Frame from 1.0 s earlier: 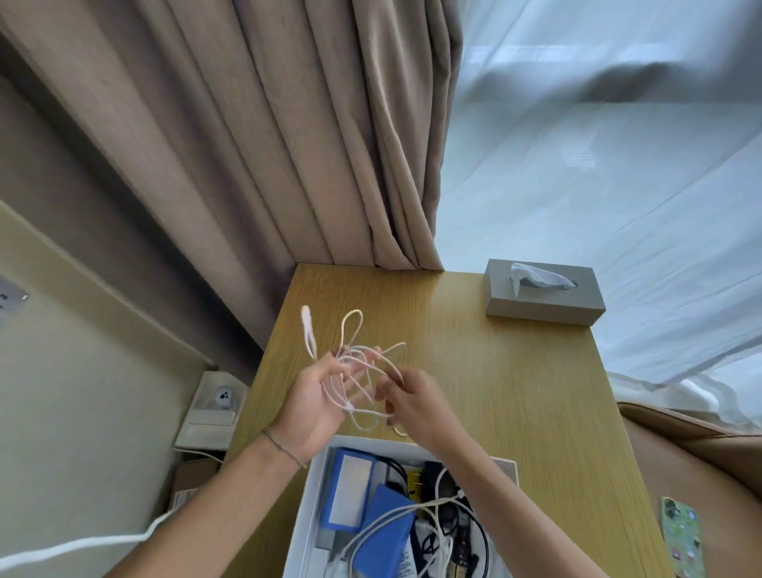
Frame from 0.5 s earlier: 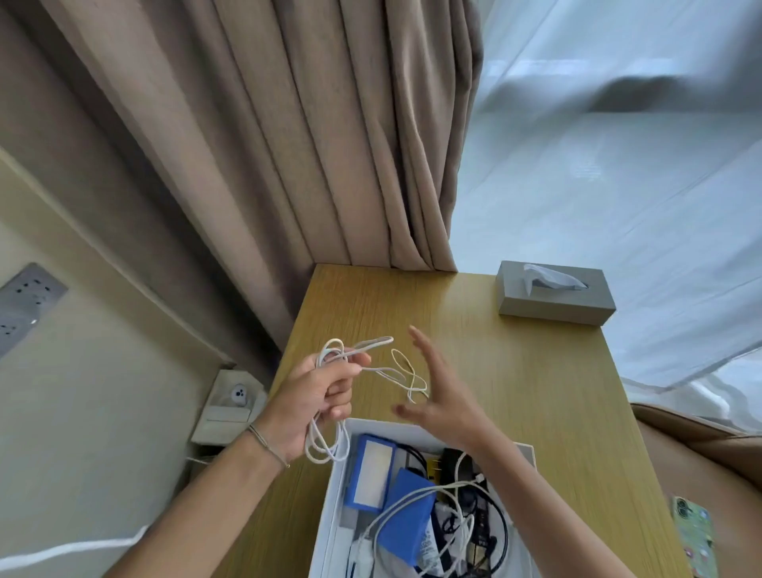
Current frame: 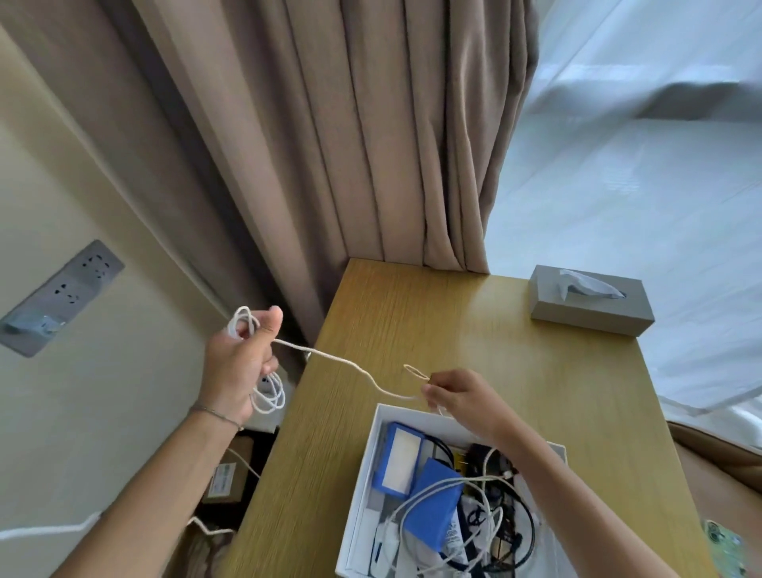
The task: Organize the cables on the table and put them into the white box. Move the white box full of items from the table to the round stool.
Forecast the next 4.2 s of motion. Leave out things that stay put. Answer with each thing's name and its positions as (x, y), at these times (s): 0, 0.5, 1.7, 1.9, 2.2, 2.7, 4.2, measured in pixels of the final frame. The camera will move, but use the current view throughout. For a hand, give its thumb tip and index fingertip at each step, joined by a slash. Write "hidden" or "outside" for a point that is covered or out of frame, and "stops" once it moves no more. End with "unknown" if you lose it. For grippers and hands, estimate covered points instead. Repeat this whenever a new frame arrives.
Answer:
white charging cable: (262, 358) (411, 369) (274, 348) (354, 381) (411, 433) (435, 490) (434, 531)
left hand: (275, 311)/(271, 325) (447, 381)/(435, 381) (280, 302)/(285, 329) (362, 343)/(365, 376) (415, 367)/(444, 407) (461, 434)/(451, 456) (375, 476)/(349, 505)
right hand: (421, 382)/(430, 410) (442, 315)/(429, 356) (484, 364)/(468, 375) (422, 399)/(415, 412) (422, 390)/(421, 398) (491, 458)/(472, 447) (558, 523)/(588, 573)

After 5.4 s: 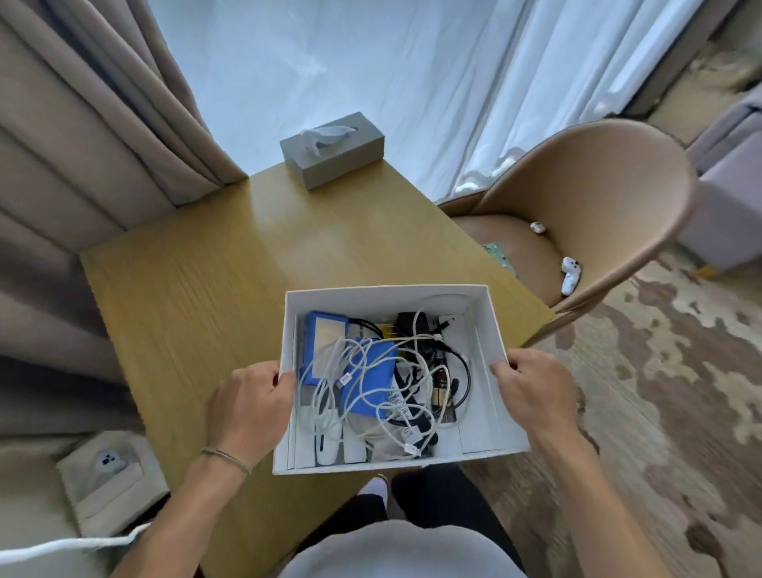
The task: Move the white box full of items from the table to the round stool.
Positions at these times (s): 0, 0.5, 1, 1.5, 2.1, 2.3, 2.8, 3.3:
white box of electronics: (395, 379) (568, 538) outside hidden hidden hidden hidden hidden
left hand: (283, 374)/(269, 404) (427, 430)/(404, 467) outside outside unknown
right hand: (498, 364)/(520, 390) (681, 576)/outside outside unknown

